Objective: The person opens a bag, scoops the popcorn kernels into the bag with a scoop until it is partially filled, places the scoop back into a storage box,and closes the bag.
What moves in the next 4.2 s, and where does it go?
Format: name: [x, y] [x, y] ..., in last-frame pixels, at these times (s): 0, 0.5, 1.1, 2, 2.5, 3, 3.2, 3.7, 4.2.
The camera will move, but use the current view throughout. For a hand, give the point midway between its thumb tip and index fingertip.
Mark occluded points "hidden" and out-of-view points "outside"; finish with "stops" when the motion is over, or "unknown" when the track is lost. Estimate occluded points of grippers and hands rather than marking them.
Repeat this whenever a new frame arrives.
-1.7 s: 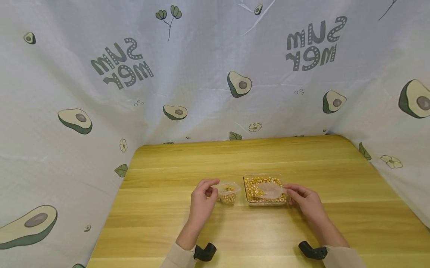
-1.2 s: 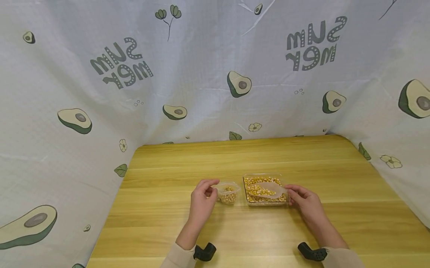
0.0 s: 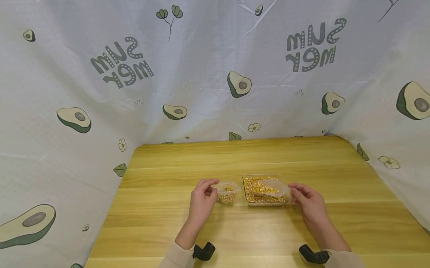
translucent plastic scoop: [272, 188] [266, 183] [253, 181] [242, 181] [241, 181] [239, 180] [239, 180] [247, 178] [265, 180]
right hand: [298, 188] [292, 182] [280, 179] [272, 176] [270, 175] [266, 174] [266, 175] [276, 174] [293, 179]

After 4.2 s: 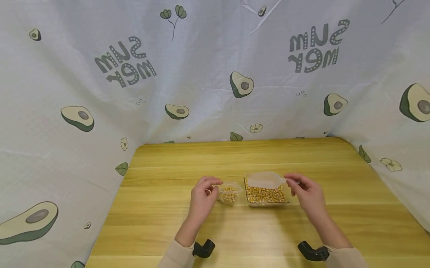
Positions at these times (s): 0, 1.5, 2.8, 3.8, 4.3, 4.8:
translucent plastic scoop: [267, 180] [277, 188] [270, 189] [269, 187] [269, 188] [269, 184]
right hand: [295, 180] [301, 187] [295, 187] [294, 187] [296, 187] [297, 184]

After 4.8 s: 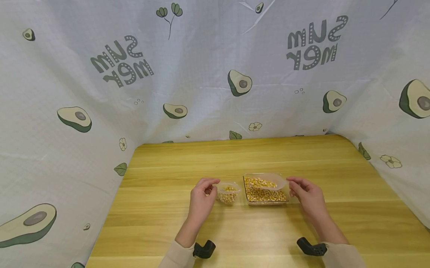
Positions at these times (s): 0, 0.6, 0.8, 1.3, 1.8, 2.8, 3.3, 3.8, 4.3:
translucent plastic scoop: [269, 182] [258, 181] [253, 180] [243, 181] [237, 181] [238, 180] [241, 180] [244, 180] [253, 179]
right hand: [296, 182] [287, 179] [282, 178] [272, 177] [266, 176] [266, 178] [268, 178] [272, 178] [283, 178]

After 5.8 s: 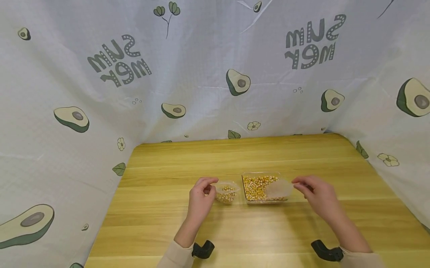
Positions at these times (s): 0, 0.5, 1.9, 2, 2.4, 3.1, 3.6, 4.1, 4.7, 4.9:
translucent plastic scoop: [280, 189] [273, 190] [267, 187] [267, 187] [267, 188] [271, 185] [255, 180] [244, 181] [241, 181] [240, 182]
right hand: [303, 185] [297, 187] [293, 188] [293, 188] [293, 188] [298, 184] [284, 179] [273, 177] [269, 176] [268, 176]

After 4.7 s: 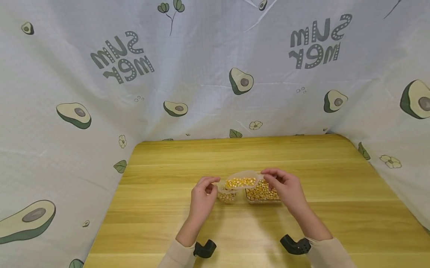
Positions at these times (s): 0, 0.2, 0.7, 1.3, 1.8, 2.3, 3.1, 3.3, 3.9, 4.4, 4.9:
translucent plastic scoop: [243, 180] [242, 181] [240, 180] [240, 180] [243, 180] [254, 178] [273, 181] [276, 182] [276, 185] [273, 186] [269, 187]
right hand: [272, 176] [270, 175] [268, 174] [267, 175] [270, 175] [283, 176] [301, 180] [304, 181] [300, 184] [297, 184] [294, 185]

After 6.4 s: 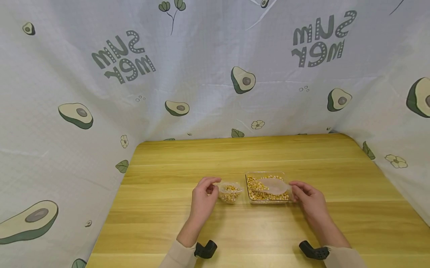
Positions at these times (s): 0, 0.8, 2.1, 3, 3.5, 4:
translucent plastic scoop: [273, 187] [266, 180] [242, 181] [238, 181] [239, 182] [243, 182]
right hand: [299, 186] [295, 180] [271, 175] [265, 177] [265, 178] [272, 179]

